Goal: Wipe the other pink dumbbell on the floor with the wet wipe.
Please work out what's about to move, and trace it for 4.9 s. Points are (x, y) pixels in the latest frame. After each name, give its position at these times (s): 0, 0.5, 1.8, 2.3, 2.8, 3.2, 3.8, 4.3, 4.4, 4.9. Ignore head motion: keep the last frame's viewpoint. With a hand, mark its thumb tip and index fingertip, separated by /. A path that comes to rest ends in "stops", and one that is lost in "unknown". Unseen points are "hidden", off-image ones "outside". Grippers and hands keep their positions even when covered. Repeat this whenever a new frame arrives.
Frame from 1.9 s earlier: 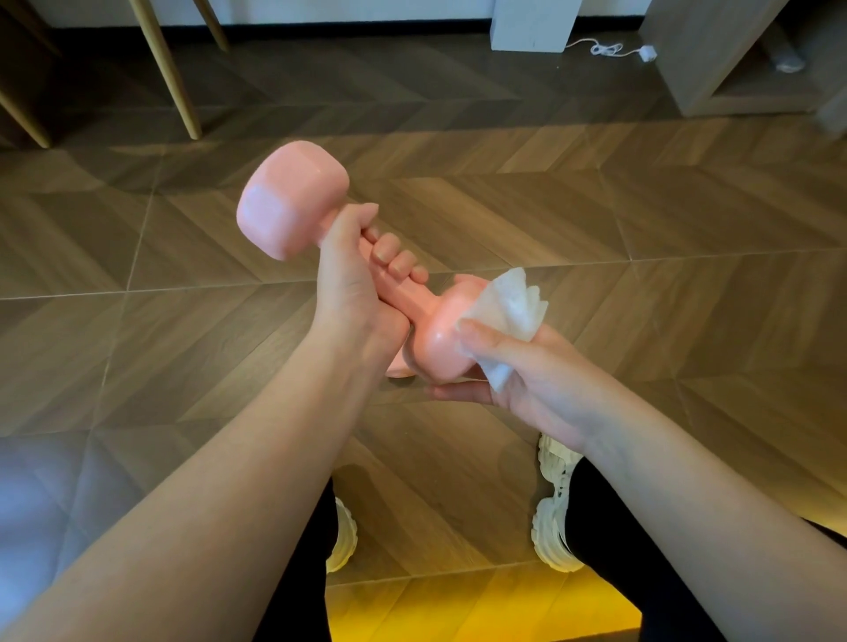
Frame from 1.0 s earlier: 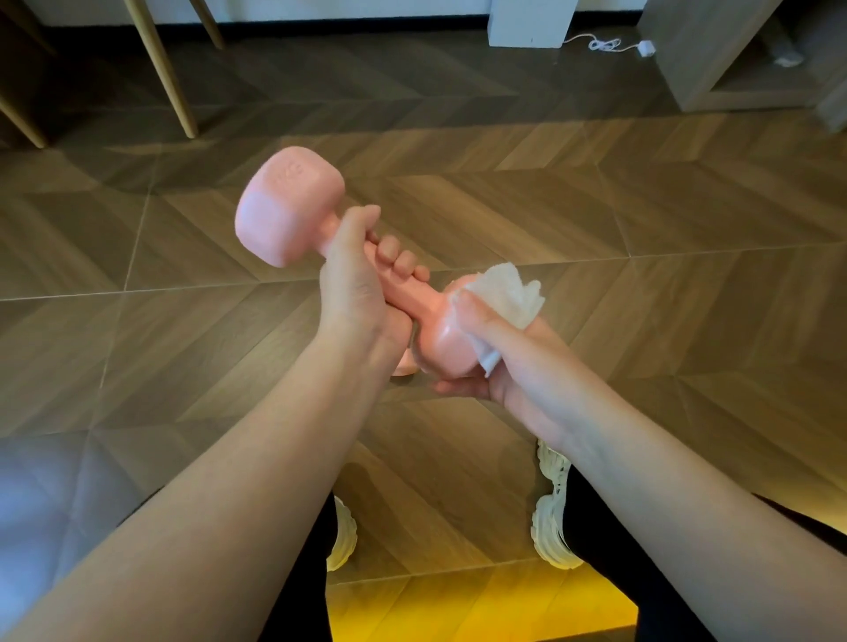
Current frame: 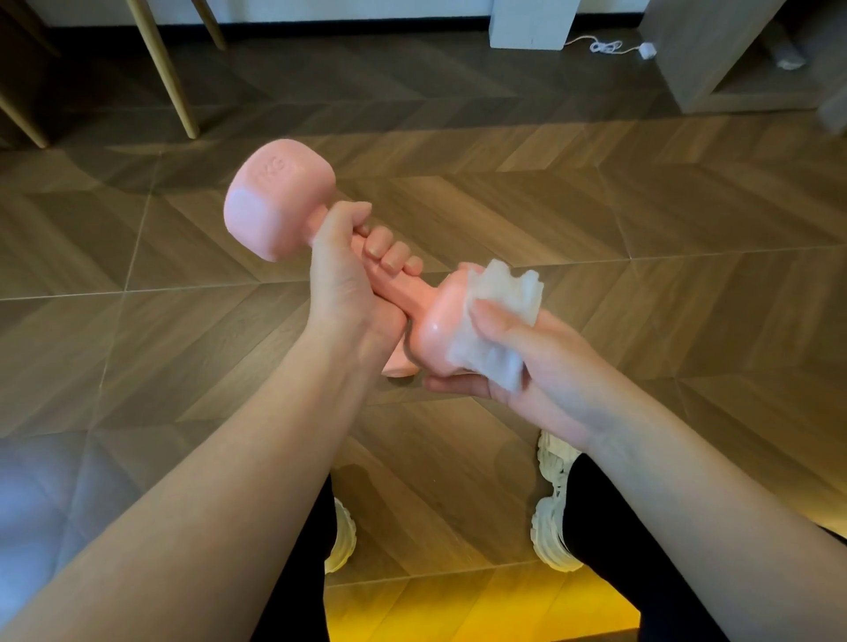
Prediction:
pink 1 kg dumbbell: (371, 266) (375, 271) (380, 268) (377, 265) (368, 274) (384, 271) (374, 263) (391, 274) (389, 265) (387, 261)
white wet wipe: (496, 322) (467, 332) (458, 334) (463, 341) (458, 333) (474, 335) (483, 346) (486, 342) (492, 346) (484, 340)
left hand: (377, 209)/(359, 234) (382, 219)/(362, 242) (392, 212)/(371, 236) (384, 208)/(366, 233) (368, 210)/(351, 241) (392, 212)/(372, 239) (382, 207)/(361, 232) (403, 217)/(384, 241) (402, 210)/(382, 234) (391, 194)/(381, 221)
right hand: (460, 305)/(439, 284) (474, 285)/(435, 284) (463, 285)/(444, 288) (464, 311)/(450, 274) (469, 292)/(449, 274) (480, 285)/(440, 297) (466, 311)/(440, 291) (456, 299)/(440, 301) (456, 320)/(443, 298) (445, 337)/(465, 264)

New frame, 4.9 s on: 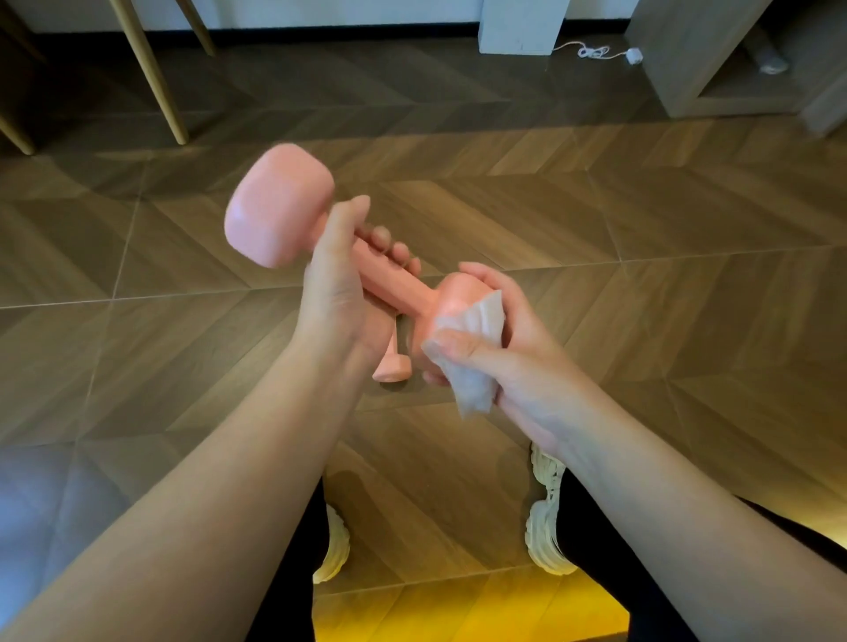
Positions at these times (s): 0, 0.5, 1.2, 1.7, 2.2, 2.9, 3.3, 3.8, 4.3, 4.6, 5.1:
pink 1 kg dumbbell: (373, 269) (367, 270) (354, 272) (374, 280) (365, 274) (371, 275) (382, 274) (365, 282) (384, 295) stops
white wet wipe: (471, 347) (469, 348) (469, 324) (476, 339) (459, 338) (465, 353) (474, 347) (455, 360) (455, 371) (447, 369) (461, 372)
left hand: (377, 201)/(367, 229) (373, 210)/(352, 239) (357, 207)/(343, 232) (380, 209)/(367, 241) (373, 206)/(362, 241) (390, 212)/(367, 243) (406, 215)/(382, 253) (386, 228)/(360, 252) (418, 250)/(393, 271) (417, 254)/(391, 276) (412, 254)/(385, 273)
right hand: (432, 344)/(452, 271) (441, 324)/(435, 296) (448, 298)/(439, 279) (456, 299)/(434, 299) (426, 312)/(443, 285) (433, 325)/(426, 310) (461, 290)/(436, 303) (475, 367)/(445, 313) (445, 404)/(423, 334) (434, 410)/(418, 352) (476, 374)/(459, 359)

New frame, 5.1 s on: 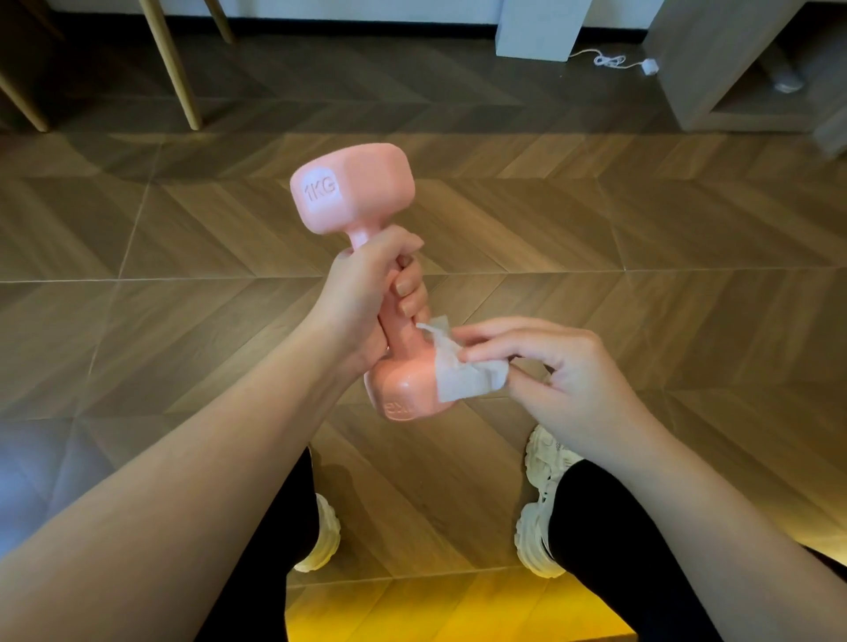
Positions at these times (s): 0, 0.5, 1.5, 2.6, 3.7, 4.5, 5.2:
pink 1 kg dumbbell: (386, 291) (402, 297) (399, 291) (389, 294) (405, 283) (398, 280) (404, 276)
white wet wipe: (462, 367) (479, 342) (451, 349) (426, 341) (434, 334) (447, 339) (441, 319)
left hand: (421, 247)/(393, 265) (436, 254)/(409, 270) (435, 247)/(401, 269) (425, 238)/(401, 259) (446, 227)/(422, 246) (432, 222)/(413, 243) (434, 226)/(417, 239)
right hand: (477, 369)/(461, 354) (470, 346)/(461, 357) (427, 411)/(434, 358) (402, 422)/(413, 360) (400, 406)/(424, 359) (418, 389)/(444, 338) (426, 381)/(449, 327)

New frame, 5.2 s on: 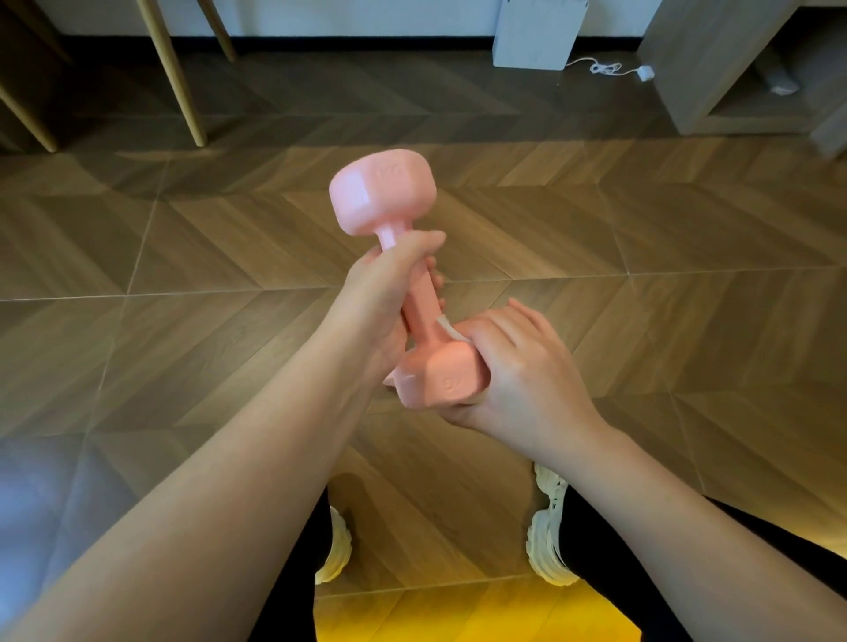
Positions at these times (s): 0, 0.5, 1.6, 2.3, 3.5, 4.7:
pink 1 kg dumbbell: (414, 289) (408, 291) (413, 307) (417, 304) (439, 323) (546, 222)
white wet wipe: (451, 330) (445, 337) (444, 351) (451, 342) (476, 364) (533, 259)
left hand: (443, 240)/(426, 252) (447, 230)/(430, 255) (447, 247)/(428, 268) (447, 244)/(427, 268) (458, 270)/(457, 291) (472, 251)/(506, 279)
right hand: (438, 391)/(459, 337) (432, 388)/(457, 346) (428, 419)/(453, 371) (425, 419)/(456, 371) (459, 368)/(457, 368) (516, 287)/(487, 251)

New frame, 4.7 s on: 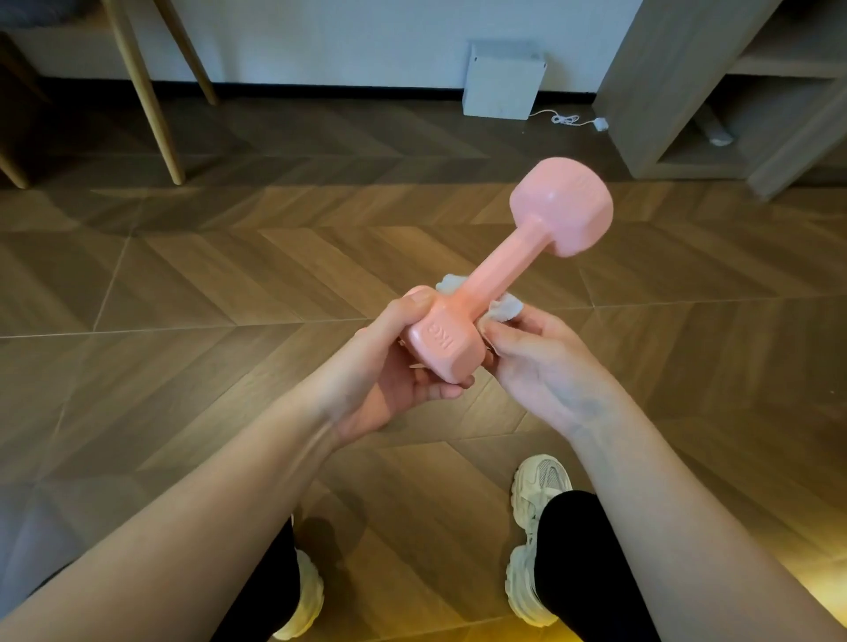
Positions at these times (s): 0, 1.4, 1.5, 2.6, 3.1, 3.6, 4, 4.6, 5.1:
pink 1 kg dumbbell: (502, 270) (506, 298) (510, 300) (527, 274) (521, 282) (527, 288) (517, 281) (523, 289) (526, 290)
white wet wipe: (492, 303) (542, 281) (546, 278) (529, 270) (551, 271) (560, 269) (550, 263) (550, 271) (506, 294)
left hand: (434, 297)/(469, 321) (465, 358)/(432, 301) (460, 344)/(439, 326) (494, 348)/(447, 279) (487, 357)/(441, 265) (462, 295)/(486, 325) (445, 296)/(472, 306) (463, 314)/(465, 315) (470, 344)/(444, 292)
right hand: (476, 330)/(451, 295) (551, 268)/(526, 272) (556, 260)/(525, 261) (522, 274)/(494, 261) (562, 248)/(550, 249) (565, 246)/(549, 257) (558, 250)/(550, 246) (537, 263)/(523, 262) (495, 296)/(475, 295)

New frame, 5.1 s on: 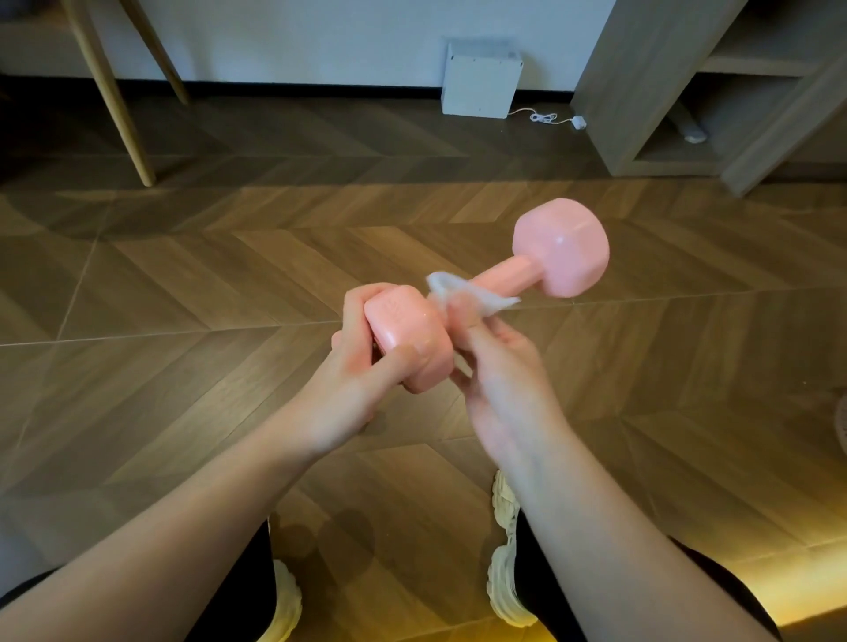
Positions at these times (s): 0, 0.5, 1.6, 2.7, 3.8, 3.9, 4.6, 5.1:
pink 1 kg dumbbell: (486, 290) (493, 298) (483, 307) (473, 282) (473, 283) (469, 285) (464, 302) (464, 296)
white wet wipe: (467, 294) (519, 280) (511, 288) (447, 299) (455, 294) (453, 293) (444, 313) (447, 313)
left hand: (424, 347)/(405, 293) (440, 355)/(408, 283) (448, 387)/(419, 292) (391, 296)/(449, 340) (409, 306)/(428, 324) (406, 314)/(417, 325) (435, 390)/(401, 299) (431, 372)/(388, 293)
right hand: (454, 297)/(437, 296) (535, 263)/(526, 267) (523, 269)/(511, 279) (429, 310)/(410, 310) (438, 300)/(419, 308) (440, 293)/(428, 300) (424, 318)/(412, 319) (432, 314)/(423, 310)

